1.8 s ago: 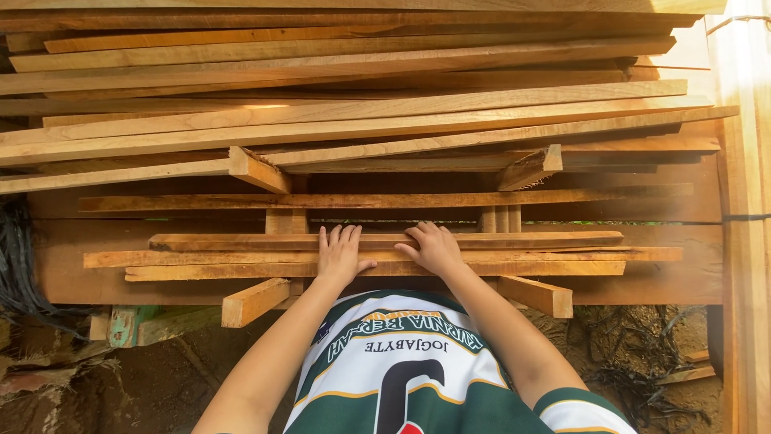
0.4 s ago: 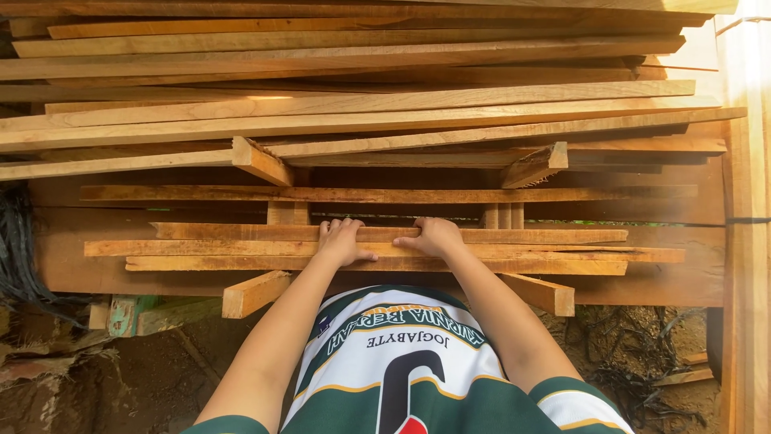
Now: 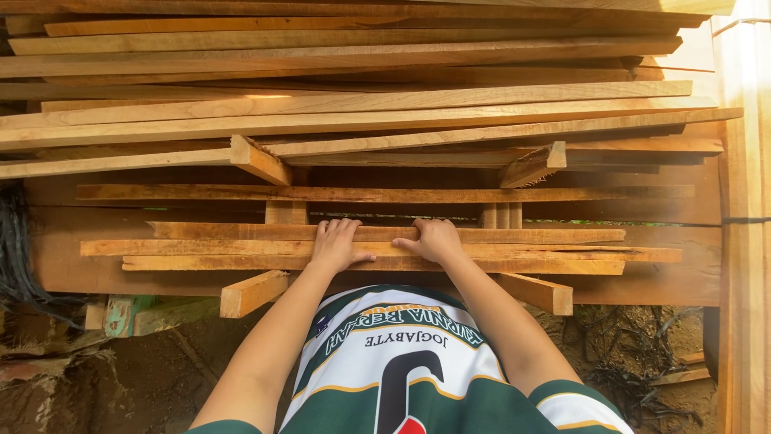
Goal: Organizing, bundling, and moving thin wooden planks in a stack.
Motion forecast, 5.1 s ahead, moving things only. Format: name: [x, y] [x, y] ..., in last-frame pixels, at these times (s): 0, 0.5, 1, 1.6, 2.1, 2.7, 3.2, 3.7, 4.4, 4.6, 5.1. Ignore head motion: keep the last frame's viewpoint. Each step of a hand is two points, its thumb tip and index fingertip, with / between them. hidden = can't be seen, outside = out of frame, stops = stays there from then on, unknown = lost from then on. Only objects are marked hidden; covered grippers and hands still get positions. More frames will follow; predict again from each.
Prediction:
short brown wooden plank with a pointed end: [385, 233] [387, 232] [386, 224] [389, 219] [389, 204] stops
long orange-brown wooden plank: [385, 194] [385, 194] [385, 194] [385, 194] [405, 206] [383, 229] [387, 220] [386, 252] [394, 270] stops
left hand: [376, 255]/[359, 223] [376, 254]/[359, 224] [358, 238]/[348, 215] [356, 226]/[352, 196] [353, 226]/[349, 196] [349, 246]/[347, 229] [351, 235]/[352, 213] [357, 266]/[358, 246] [389, 205]/[380, 211] [400, 117]/[393, 116] [357, 25]/outside
right hand: [394, 240]/[415, 230] [395, 241]/[417, 231] [393, 229]/[414, 221] [396, 226]/[407, 195] [403, 228]/[418, 201] [407, 244]/[413, 226] [413, 234]/[414, 211] [417, 264]/[418, 245] [407, 207]/[415, 209] [415, 118]/[425, 113] [427, 18]/outside

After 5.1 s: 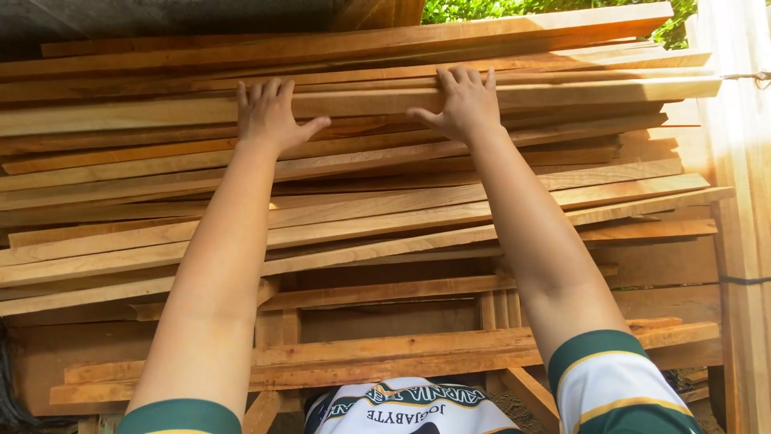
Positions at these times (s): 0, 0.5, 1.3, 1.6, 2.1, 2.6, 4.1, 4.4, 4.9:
tan wooden plank with a bark edge: [379, 101] [376, 131] [380, 327] [363, 363] [374, 339] [371, 351] [369, 346] [365, 348] [368, 343]
left hand: [329, 122]/[288, 81] [312, 141]/[302, 113] [318, 335]/[308, 305] [337, 374]/[331, 347] [344, 344]/[341, 323] [359, 366]/[337, 334] [355, 358]/[333, 330] [355, 362]/[332, 332] [355, 356]/[337, 302]
right hand: [406, 112]/[439, 69] [435, 151]/[439, 120] [415, 347]/[433, 309] [408, 377]/[422, 348] [400, 343]/[413, 324] [389, 363]/[413, 340] [383, 362]/[414, 334] [386, 359]/[406, 333] [391, 318]/[403, 300]

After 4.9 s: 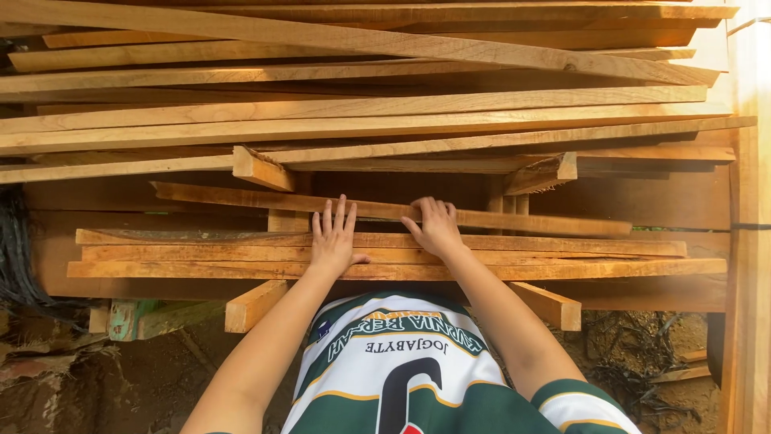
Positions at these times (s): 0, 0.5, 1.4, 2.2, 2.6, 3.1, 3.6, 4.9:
short brown wooden plank with a pointed end: [390, 211] [387, 224] [397, 227] [390, 226] [394, 222] [396, 224] [398, 223] [403, 220]
right hand: [403, 219]/[415, 207] [401, 224]/[414, 220] [405, 228]/[427, 225] [407, 229]/[426, 219] [409, 231]/[421, 212] [409, 225]/[426, 221] [414, 222]/[430, 216] [411, 218]/[428, 215]

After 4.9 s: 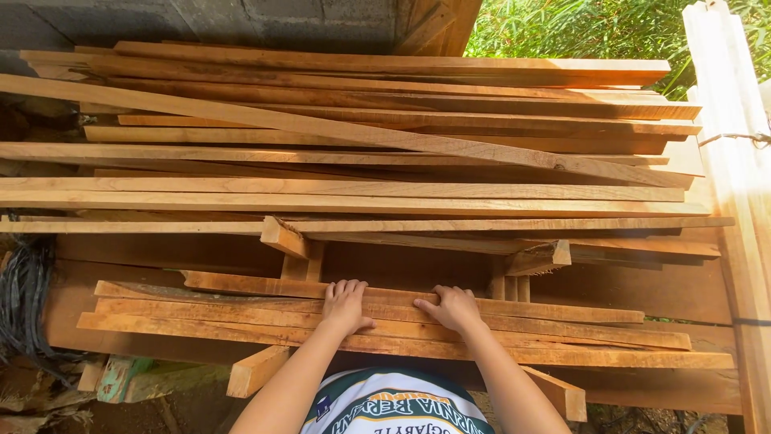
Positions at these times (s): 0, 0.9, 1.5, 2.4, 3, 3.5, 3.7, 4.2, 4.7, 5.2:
left hand: [373, 324]/[364, 285] [398, 349]/[374, 302] [366, 355]/[372, 333] [357, 356]/[357, 335] [354, 358]/[359, 337] [355, 354]/[359, 335] [354, 356]/[357, 335] [359, 351]/[361, 332] stops
right hand: [418, 298]/[434, 296] [408, 314]/[424, 289] [413, 357]/[425, 321] [417, 360]/[419, 340] [419, 362]/[419, 341] [420, 362]/[420, 341] [420, 361]/[419, 340] [412, 356]/[418, 339] stops

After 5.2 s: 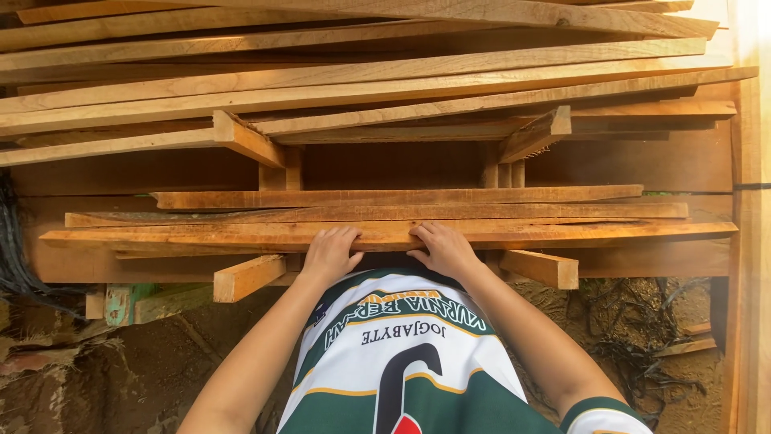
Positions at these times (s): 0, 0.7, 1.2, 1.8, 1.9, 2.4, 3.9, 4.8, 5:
long orange-brown wooden plank: [389, 237] [388, 199] [388, 209] [383, 243] [385, 241] [387, 233] [387, 240] stops
long pale wooden plank: [375, 116] [375, 116] [375, 116] [375, 116] [375, 116] [375, 116] [375, 116] [391, 99] [388, 168]
left hand: [360, 256]/[358, 234] [355, 210]/[354, 190] [356, 224]/[353, 202] [356, 255]/[350, 244] [357, 250]/[350, 239] [361, 245]/[361, 226] [392, 227]/[389, 213] [363, 111]/[341, 88] [359, 176]/[345, 159]
right hand: [412, 254]/[413, 234] [415, 211]/[415, 192] [416, 224]/[418, 202] [418, 252]/[427, 240] [417, 254]/[421, 234] [412, 242]/[415, 224] [401, 190]/[408, 177] [435, 107]/[460, 82] [436, 175]/[455, 155]

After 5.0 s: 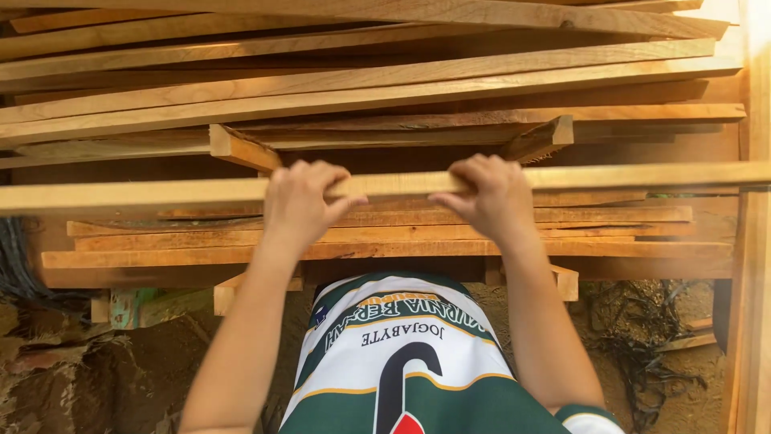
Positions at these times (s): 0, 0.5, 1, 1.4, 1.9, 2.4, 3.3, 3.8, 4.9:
long pale wooden plank: [385, 187] [372, 234] [367, 242] [368, 234] [376, 240] [370, 238] [367, 235] [368, 233] [377, 238]
left hand: [356, 197]/[343, 179] [372, 245]/[364, 227] [371, 261]/[361, 234] [372, 253]/[359, 228] [359, 255]/[344, 238] [358, 257]/[350, 232] [367, 267]/[349, 216] [353, 262]/[350, 224] [365, 258]/[356, 232]
right hand: [433, 196]/[453, 175] [424, 246]/[433, 229] [424, 245]/[430, 235] [409, 245]/[420, 226] [415, 252]/[421, 234] [409, 247]/[411, 232] [405, 241]/[411, 229] [402, 244]/[409, 227] [396, 244]/[414, 232]

